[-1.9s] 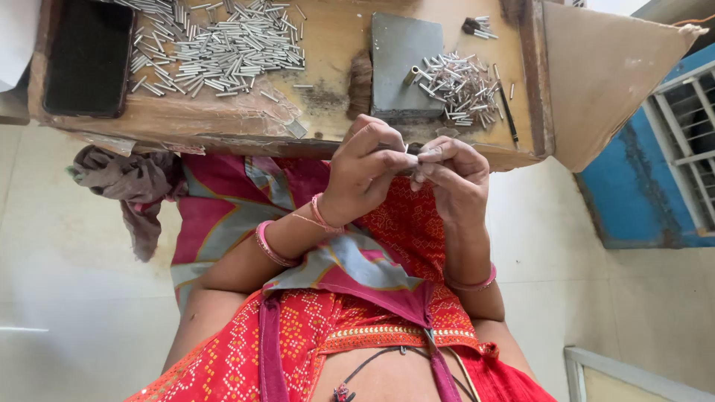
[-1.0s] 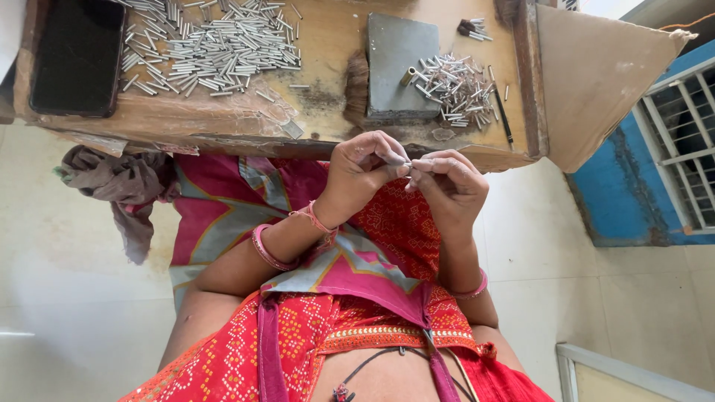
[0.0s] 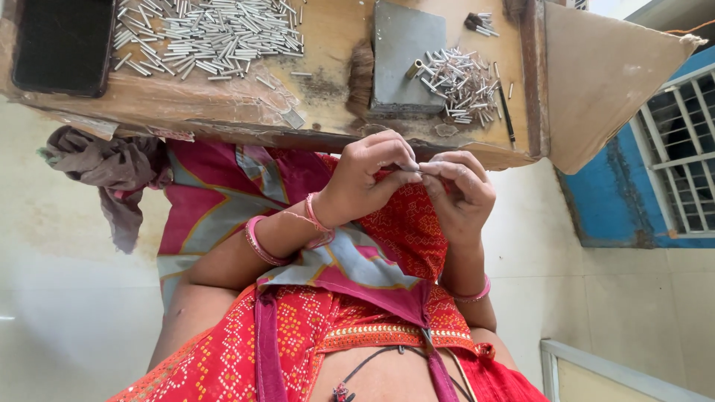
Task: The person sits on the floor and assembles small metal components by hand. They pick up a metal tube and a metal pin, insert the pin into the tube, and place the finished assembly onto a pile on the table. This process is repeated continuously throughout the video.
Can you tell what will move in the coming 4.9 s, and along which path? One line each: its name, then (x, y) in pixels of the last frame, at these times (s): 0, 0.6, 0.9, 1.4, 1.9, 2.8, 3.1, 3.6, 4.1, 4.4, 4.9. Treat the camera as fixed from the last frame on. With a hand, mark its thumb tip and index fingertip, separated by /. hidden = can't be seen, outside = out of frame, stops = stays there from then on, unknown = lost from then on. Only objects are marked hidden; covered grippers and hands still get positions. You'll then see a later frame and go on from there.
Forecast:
small silver metal tube: (417, 169) (413, 165) (413, 170) (417, 176) (423, 182) hidden hidden hidden hidden hidden hidden
left hand: (418, 175)/(404, 168) (408, 166)/(396, 159) (411, 174)/(399, 171) (416, 180)/(402, 173) (420, 184)/(404, 182) (393, 106)/(361, 42) (349, 16)/(379, 19) (329, 29)/(367, 25) (352, 91)/(360, 77) (357, 100)/(356, 90) (360, 109)/(359, 86)
right hand: (421, 175)/(428, 165) (422, 175)/(437, 156) (417, 175)/(424, 169) (418, 179)/(430, 176) (423, 182)/(432, 181) (475, 93)/(487, 82) (394, 110)/(398, 102) (369, 111)/(368, 96) (372, 97)/(373, 92) (371, 102)/(375, 93) (389, 130)/(391, 122)

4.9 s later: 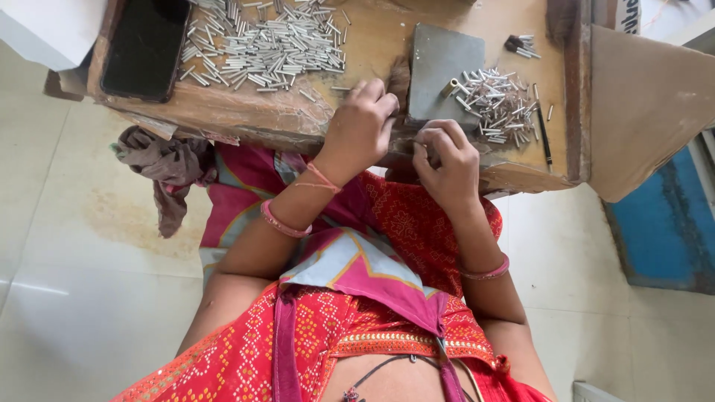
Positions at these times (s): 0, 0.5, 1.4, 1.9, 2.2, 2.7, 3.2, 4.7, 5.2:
small silver metal tube: (341, 88) (341, 88) (341, 88) (371, 107) (390, 119) (424, 141) hidden (456, 180) (457, 185)
small tuft of brown bristles: (418, 138) (406, 158) (430, 150) (428, 163) (426, 163) (428, 157) hidden (458, 182) (457, 187)
left hand: (393, 124)/(393, 101) (383, 103)/(391, 58) (427, 153)/(423, 153) (339, 87)/(344, 84) (324, 90)/(339, 77) (410, 139)/(418, 132) (442, 170)/(455, 155) (447, 183)/(438, 175) (446, 188)/(437, 183)
right hand: (420, 145)/(422, 137) (409, 160)/(409, 154) (431, 161)/(440, 148) (431, 165)/(434, 160) (428, 165)/(433, 162) (430, 159)/(433, 158) (460, 163)/(457, 162) (468, 184)/(467, 181) (462, 187)/(463, 184)

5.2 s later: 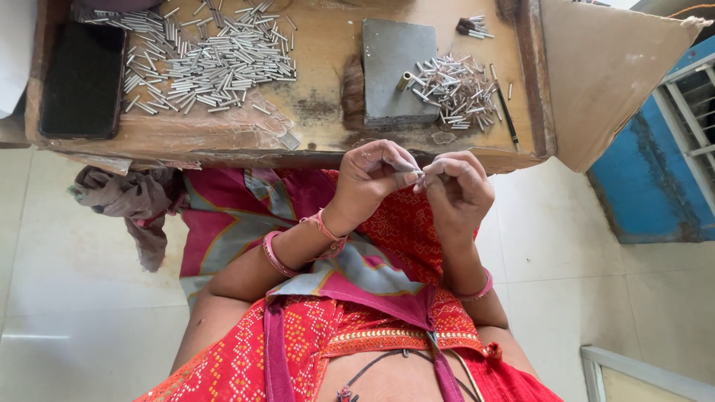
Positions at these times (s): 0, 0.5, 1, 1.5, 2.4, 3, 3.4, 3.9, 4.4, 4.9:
small silver metal tube: (419, 173) (418, 180) (422, 184) (421, 185) (424, 186) (426, 186) (428, 185) (426, 187) (426, 190) (425, 193)
small tuft of brown bristles: (425, 174) (424, 181) hidden hidden hidden hidden hidden hidden hidden (432, 196)
left hand: (414, 177)/(405, 174) (414, 181)/(404, 177) (418, 182)/(415, 184) (418, 180)/(410, 189) (421, 189)/(413, 190) (421, 188)/(416, 190) (422, 187)/(416, 191) (420, 185)/(410, 191) (423, 191)/(413, 191) (425, 190)/(414, 199)
right hand: (431, 174)/(430, 170) (422, 185)/(424, 171) (432, 185)/(436, 176) (427, 193)/(429, 183) (425, 195)/(429, 187) (430, 193)/(431, 185) (429, 194)/(430, 188) (430, 194)/(433, 188) (429, 195)/(434, 192) (436, 197)/(439, 195)

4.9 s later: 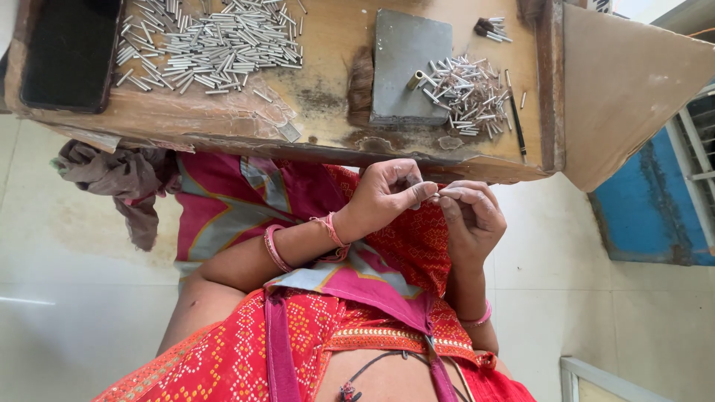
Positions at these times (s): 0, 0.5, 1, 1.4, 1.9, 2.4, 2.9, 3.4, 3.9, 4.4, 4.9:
small silver metal tube: (435, 193) (434, 197) (434, 198) (433, 194) (432, 193) (431, 193) (431, 192) (433, 191) (434, 190) (433, 188) (419, 199)
left hand: (433, 187)/(420, 196) (432, 192)/(416, 198) (432, 194)/(418, 197) (430, 192)/(418, 196) (428, 191)/(415, 195) (428, 193)/(416, 194) (429, 190)/(417, 191) (430, 183)/(416, 191) (432, 186)/(420, 188) (430, 185)/(415, 187) (423, 210)/(403, 200)
right hand: (443, 196)/(446, 194) (436, 200)/(439, 199) (438, 201)/(441, 199) (434, 201)/(435, 199) (433, 199)/(438, 198) (434, 199)/(435, 197) (434, 198)/(438, 197) (437, 194)/(440, 193) (435, 191)/(442, 191) (433, 192)/(440, 189) (428, 209)/(419, 206)

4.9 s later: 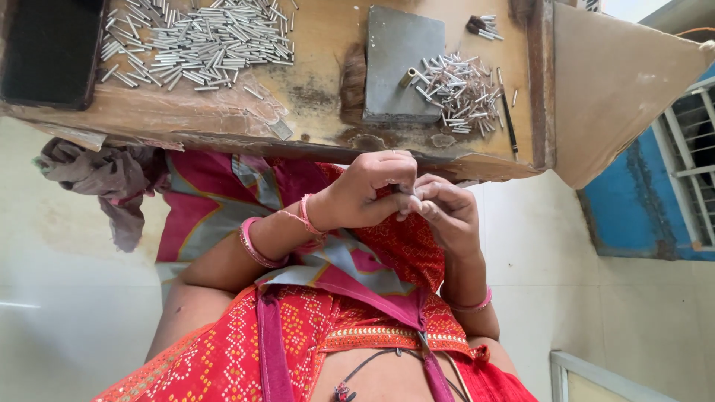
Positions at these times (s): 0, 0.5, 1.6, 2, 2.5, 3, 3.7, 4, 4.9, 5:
small tuft of brown bristles: hidden hidden hidden hidden (386, 129) (394, 135) (349, 111) (364, 140) (413, 132) (414, 133)
left hand: (418, 206)/(398, 196) (365, 65)/(359, 43) (344, 89)/(351, 72) (357, 92)/(357, 81) (378, 136)/(383, 122) (383, 135)/(382, 125) (351, 116)/(348, 114) (336, 109)/(334, 102) (395, 137)/(399, 126) (395, 144)/(401, 131)
right hand: (422, 205)/(413, 202) (465, 85)/(475, 76) (368, 94)/(369, 86) (369, 91)/(369, 83) (394, 129)/(389, 126) (401, 136)/(404, 131) (356, 129)/(356, 108) (375, 140)/(372, 134) (419, 131)/(413, 128) (417, 132)/(413, 133)

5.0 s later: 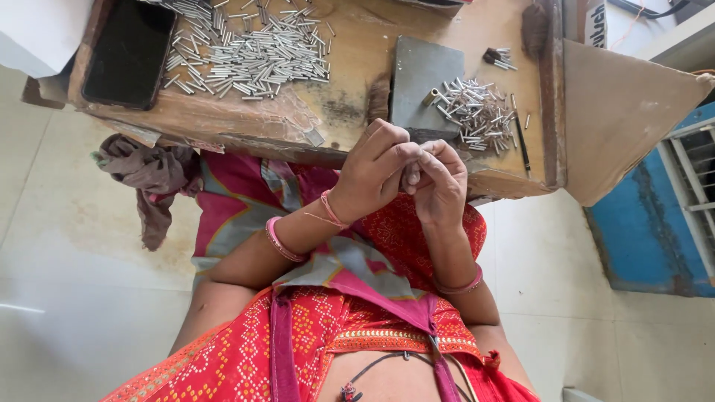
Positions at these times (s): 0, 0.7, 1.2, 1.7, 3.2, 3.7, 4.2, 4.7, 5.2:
small silver metal tube: (418, 152) (421, 155) (418, 157) (424, 161) (420, 163) (406, 142) (412, 157) (421, 161) (424, 168)
left hand: (408, 160)/(414, 147) (416, 161)/(409, 153) (416, 162)/(405, 156) (418, 165)/(411, 159) (415, 164)/(405, 159) (403, 144)/(393, 144) (409, 147)/(398, 157) (417, 160)/(404, 159) (420, 167)/(405, 171)
right hand: (427, 153)/(423, 153) (441, 161)/(443, 156) (429, 161)/(430, 158) (439, 165)/(441, 154) (444, 167)/(454, 162) (435, 158)/(444, 142) (420, 159)/(427, 155) (422, 162)/(430, 160) (421, 173)/(431, 171)

